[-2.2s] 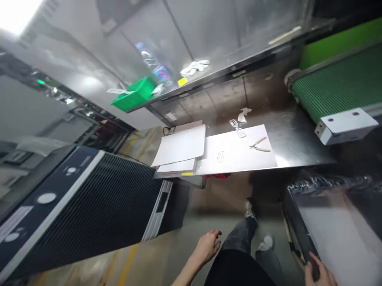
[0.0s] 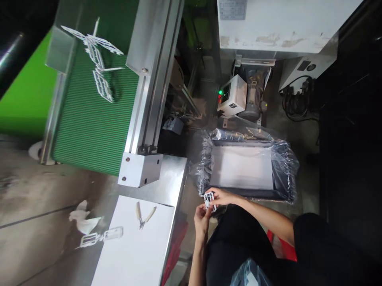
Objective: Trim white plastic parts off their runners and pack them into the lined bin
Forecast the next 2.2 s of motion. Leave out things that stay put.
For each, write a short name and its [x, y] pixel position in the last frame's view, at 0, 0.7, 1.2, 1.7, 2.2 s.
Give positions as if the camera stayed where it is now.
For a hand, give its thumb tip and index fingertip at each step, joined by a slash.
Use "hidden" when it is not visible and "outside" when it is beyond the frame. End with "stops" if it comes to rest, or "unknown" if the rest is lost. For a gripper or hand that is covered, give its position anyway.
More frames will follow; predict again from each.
white plastic frame part: [209, 203] [215, 225] [215, 226] [215, 225] [216, 207]
white plastic frame part: [209, 198] [232, 150] [233, 151] [232, 150] hidden
left hand: [209, 205]/[209, 204] [214, 227]/[213, 231] [214, 227]/[212, 231] [216, 227]/[213, 229] [215, 209]/[213, 211]
right hand: [208, 203]/[206, 197] [227, 156]/[230, 153] [228, 155]/[230, 152] [227, 155]/[229, 152] [218, 190]/[217, 184]

